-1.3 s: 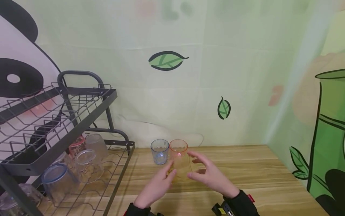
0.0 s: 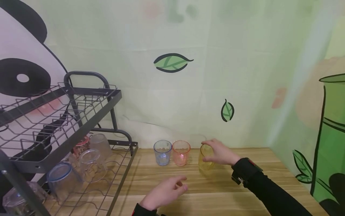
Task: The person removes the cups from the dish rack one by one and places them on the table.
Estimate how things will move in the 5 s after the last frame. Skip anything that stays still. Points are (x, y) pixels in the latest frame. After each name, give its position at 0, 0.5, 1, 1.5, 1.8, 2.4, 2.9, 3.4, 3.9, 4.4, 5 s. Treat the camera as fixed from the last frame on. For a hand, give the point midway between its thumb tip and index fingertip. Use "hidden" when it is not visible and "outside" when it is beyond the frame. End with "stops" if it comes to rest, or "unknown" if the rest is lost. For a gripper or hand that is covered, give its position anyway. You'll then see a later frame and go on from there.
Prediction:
yellow glass cup: (206, 159) (201, 153) (199, 153) stops
right hand: (198, 148) (193, 143) (191, 144) (189, 145) (188, 145) (187, 139) (185, 140) (190, 145) (184, 151) (181, 151) (168, 158)

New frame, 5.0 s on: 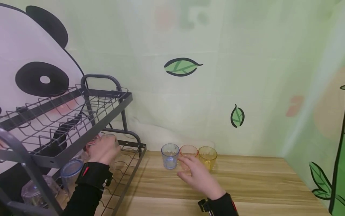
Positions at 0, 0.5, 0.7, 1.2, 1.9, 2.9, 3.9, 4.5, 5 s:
clear glass cup: hidden hidden hidden hidden (120, 157) (150, 163) (167, 168) (179, 174) (189, 179)
left hand: (119, 143) (112, 144) (113, 147) (113, 150) (127, 145) (147, 149) (157, 155) (171, 164) (171, 167)
right hand: (175, 161) (165, 167) (162, 170) (154, 177) (153, 178) (162, 161) (173, 156) (180, 160) (184, 166)

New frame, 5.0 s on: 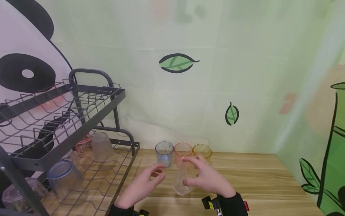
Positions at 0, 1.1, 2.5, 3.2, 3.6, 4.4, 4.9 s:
clear glass cup: (185, 178) (215, 174) (218, 160) stops
left hand: (166, 166) (166, 173) (172, 178) (173, 179) (172, 178) (173, 179) (169, 174)
right hand: (179, 165) (208, 162) (209, 151) (208, 150) (207, 150) (212, 142) (216, 148)

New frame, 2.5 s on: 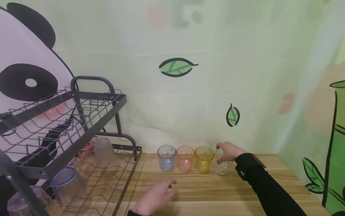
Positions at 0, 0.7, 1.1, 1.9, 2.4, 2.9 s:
left hand: (176, 181) (176, 182) (176, 182) (176, 182) (172, 178) (154, 175)
right hand: (211, 153) (210, 152) (210, 152) (214, 144) (218, 150) (221, 158)

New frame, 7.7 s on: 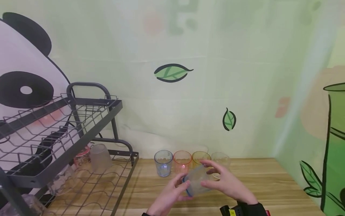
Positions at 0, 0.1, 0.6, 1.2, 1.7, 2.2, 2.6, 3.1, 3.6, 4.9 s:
blue-grey textured glass cup: (198, 181) (198, 181) (201, 184) (224, 181) (245, 171) (243, 167) (239, 166) stops
left hand: (186, 171) (187, 172) (191, 177) (195, 194) (196, 198) (196, 199) (195, 198) (195, 198) (195, 198) (190, 189)
right hand: (196, 166) (196, 167) (198, 169) (216, 167) (230, 160) (229, 157) (226, 158) (225, 158) (223, 155) (211, 178)

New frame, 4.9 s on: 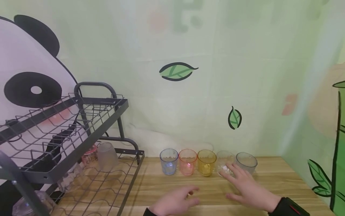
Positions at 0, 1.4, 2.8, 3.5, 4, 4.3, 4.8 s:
frosted white glass cup: (107, 157) (111, 157) (112, 155) (129, 144) (150, 150) (169, 159) (189, 173)
left hand: (196, 187) (116, 139) (114, 141) (127, 133) (146, 139) (161, 149) (176, 161)
right hand: (217, 177) (209, 197) (209, 184) (207, 186) (206, 188) (209, 184) (206, 171)

